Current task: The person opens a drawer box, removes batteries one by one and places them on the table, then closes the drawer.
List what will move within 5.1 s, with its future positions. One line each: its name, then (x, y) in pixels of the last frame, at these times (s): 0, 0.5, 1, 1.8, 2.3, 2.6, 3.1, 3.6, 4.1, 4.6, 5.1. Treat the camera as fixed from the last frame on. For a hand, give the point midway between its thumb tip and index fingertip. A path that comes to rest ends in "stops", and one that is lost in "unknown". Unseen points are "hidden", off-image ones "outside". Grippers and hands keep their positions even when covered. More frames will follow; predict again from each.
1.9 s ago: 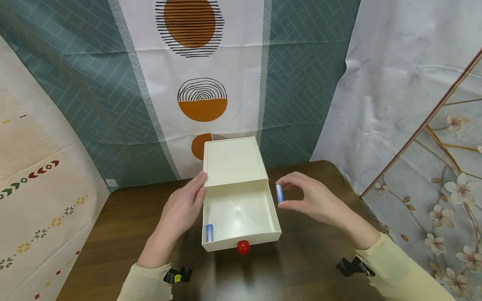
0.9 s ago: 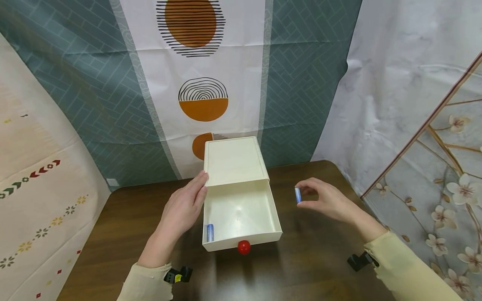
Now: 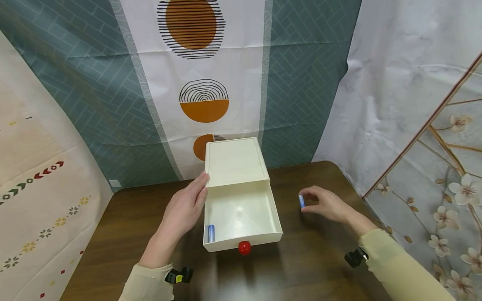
small blue battery: (302, 201) (299, 206) (299, 210) stops
right hand: (298, 203) (296, 208) (296, 211) (296, 215) (295, 214) stops

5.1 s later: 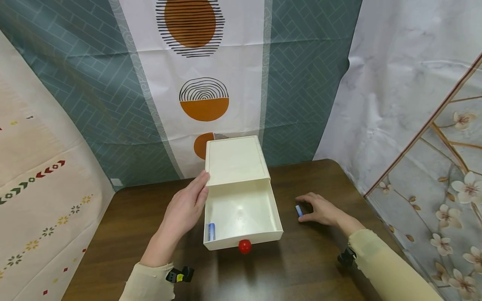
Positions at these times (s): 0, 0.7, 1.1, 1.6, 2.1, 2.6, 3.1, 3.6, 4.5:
right hand: (295, 210) (294, 206) (291, 202) (285, 198) (279, 194) (274, 193) (268, 191) (255, 197) (232, 216)

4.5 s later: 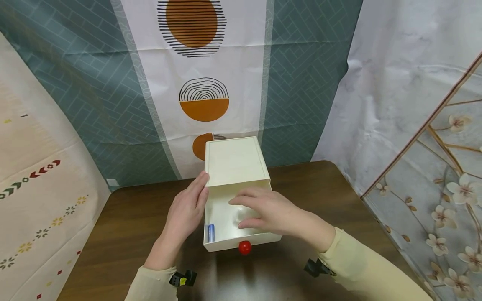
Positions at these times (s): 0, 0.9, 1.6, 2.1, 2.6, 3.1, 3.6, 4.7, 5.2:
right hand: (232, 216) (219, 223) (214, 228) (213, 232) (211, 234) stops

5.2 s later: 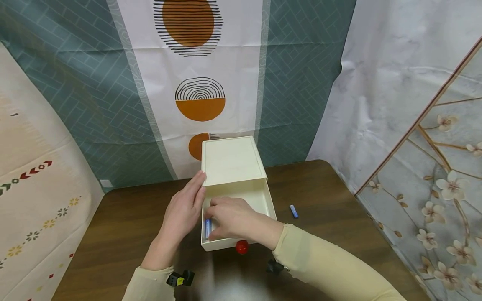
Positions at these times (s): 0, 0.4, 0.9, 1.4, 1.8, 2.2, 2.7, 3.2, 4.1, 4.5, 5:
small blue battery: (209, 228) (208, 227) (208, 225) (208, 223) (208, 224) (208, 224) (210, 222) (212, 220) (224, 210) (234, 204) (243, 198)
right hand: (205, 232) (205, 231) (205, 229) (205, 227) (205, 228) (206, 228) (209, 225) (209, 224) (221, 213) (231, 207) (241, 202)

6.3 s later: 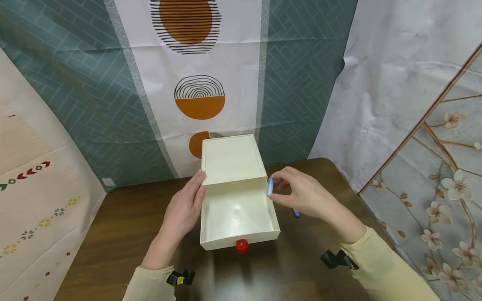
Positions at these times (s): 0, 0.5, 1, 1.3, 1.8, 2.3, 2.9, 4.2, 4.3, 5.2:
small blue battery: (270, 186) (283, 186) (291, 186) (295, 187) (301, 188) (306, 191) (310, 197) (308, 206) (308, 206) (302, 206)
right hand: (269, 190) (281, 190) (289, 189) (293, 189) (299, 191) (303, 193) (307, 200) (307, 209) (307, 209) (300, 207)

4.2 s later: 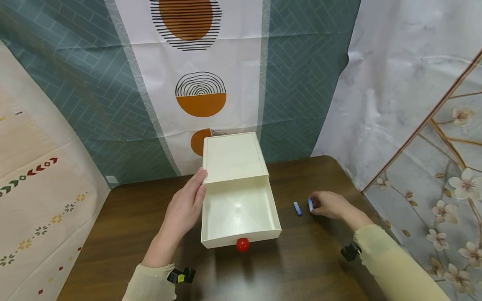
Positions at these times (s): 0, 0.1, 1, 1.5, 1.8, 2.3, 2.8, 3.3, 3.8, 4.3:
right hand: (310, 207) (309, 207) (302, 206) (301, 206) (301, 207) (300, 206) (300, 206) (300, 206) (301, 201) (294, 202)

